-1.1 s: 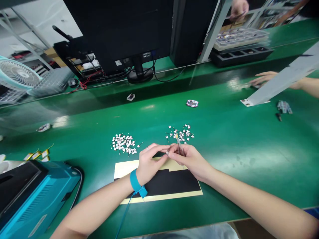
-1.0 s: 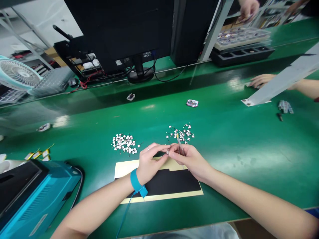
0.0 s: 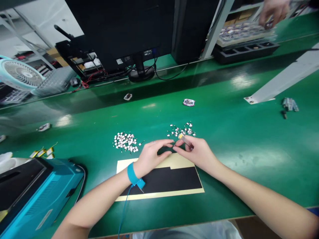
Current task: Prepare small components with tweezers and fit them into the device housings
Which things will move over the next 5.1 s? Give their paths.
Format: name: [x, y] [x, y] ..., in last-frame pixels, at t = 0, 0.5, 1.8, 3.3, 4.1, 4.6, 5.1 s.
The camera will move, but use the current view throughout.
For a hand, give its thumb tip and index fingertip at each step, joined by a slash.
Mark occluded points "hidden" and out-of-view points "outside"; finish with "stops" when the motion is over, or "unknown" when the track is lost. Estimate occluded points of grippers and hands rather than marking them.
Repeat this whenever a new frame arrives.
metal tweezers with white tips and yellow end: [187, 142] [172, 172] [171, 176] [181, 144] stops
small white wired component: hidden hidden [149, 141] [168, 147] [170, 150] stops
left hand: [168, 150]/[172, 142] [138, 141]/[145, 140] [148, 141]/[154, 139] [169, 149]/[169, 147] [170, 153]/[170, 151] [169, 152]/[167, 153] [169, 153]/[167, 154]
right hand: [175, 147]/[179, 147] [172, 174]/[170, 164] [179, 170]/[172, 168] [170, 152]/[173, 153] [170, 150]/[173, 153] stops

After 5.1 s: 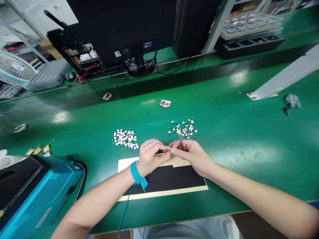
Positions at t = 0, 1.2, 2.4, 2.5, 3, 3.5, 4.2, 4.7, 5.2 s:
metal tweezers with white tips and yellow end: [182, 142] [190, 148] [206, 151] [209, 152] [217, 134] hidden hidden hidden hidden
white device housing with circuit board: [107, 96] [107, 96] [106, 104] [106, 105] [102, 110] hidden hidden hidden hidden
left hand: [171, 150]/[168, 152] [151, 129]/[151, 122] [109, 108]/[115, 101] [108, 110]/[116, 106] [110, 111]/[106, 103] unknown
right hand: [171, 149]/[174, 153] [185, 146]/[183, 149] unknown

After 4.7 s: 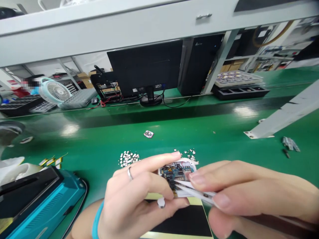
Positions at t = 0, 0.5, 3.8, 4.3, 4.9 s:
metal tweezers with white tips and yellow end: [234, 209] hidden hidden hidden [252, 194]
white device housing with circuit board: [179, 177] [181, 187] [118, 129] [113, 135] [113, 135]
pink-edged device housing with circuit board: [149, 134] [149, 134] [149, 134] [127, 140] [166, 161]
left hand: [182, 198]/[172, 201] [183, 212]/[168, 215] [127, 128]/[124, 128] [129, 140]/[135, 134] [163, 170]/[168, 142]

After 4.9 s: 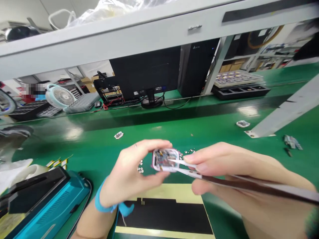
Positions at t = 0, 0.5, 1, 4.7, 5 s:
metal tweezers with white tips and yellow end: [234, 182] [218, 187] [218, 168] [205, 206] [216, 202]
pink-edged device housing with circuit board: [166, 160] [163, 170] [168, 168] hidden hidden
left hand: [162, 167]/[166, 141] [170, 185]/[173, 166] [173, 183]/[174, 177] [175, 208]/[164, 185] [169, 206]/[163, 190]
right hand: [197, 189]/[197, 176] [193, 200]/[192, 185] [188, 183]/[192, 175] [205, 231]/[215, 214] unknown

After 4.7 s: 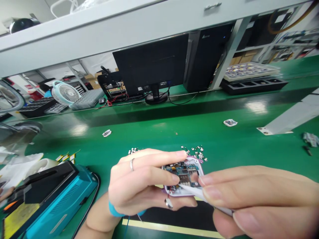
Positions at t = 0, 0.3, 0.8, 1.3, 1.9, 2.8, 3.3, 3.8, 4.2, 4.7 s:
metal tweezers with white tips and yellow end: [224, 207] [238, 204] [265, 198] [298, 191] [183, 202] [188, 192] [183, 190] [180, 193] [181, 186] [184, 156]
left hand: [191, 208]/[178, 183] [184, 205]/[177, 188] [171, 169]/[161, 162] [125, 125]/[122, 125] [144, 153]/[145, 153] [148, 157]/[147, 157] [174, 166]/[175, 164] [171, 169]/[176, 173] [171, 164]/[178, 165] [172, 165]/[174, 164]

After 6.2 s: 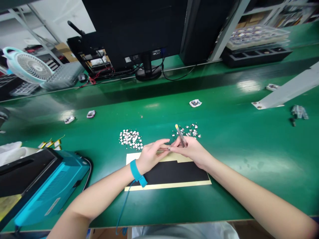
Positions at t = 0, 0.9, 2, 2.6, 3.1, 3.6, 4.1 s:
metal tweezers with white tips and yellow end: [181, 137] [178, 163] [174, 169] [182, 140] [185, 136] [186, 137] [181, 141]
small white wired component: hidden hidden [149, 138] [166, 143] [173, 151] [171, 150] [168, 147]
left hand: [170, 152]/[170, 142] [137, 132]/[136, 135] [152, 136]/[156, 133] [167, 146]/[167, 138] [174, 156]/[172, 147] [171, 153]/[172, 148] [168, 149]/[166, 146]
right hand: [169, 148]/[175, 149] [182, 163]/[178, 161] [190, 164]/[181, 164] [175, 149]/[177, 147] [172, 144]/[176, 133] [172, 143]/[178, 137] [169, 150]/[172, 152]

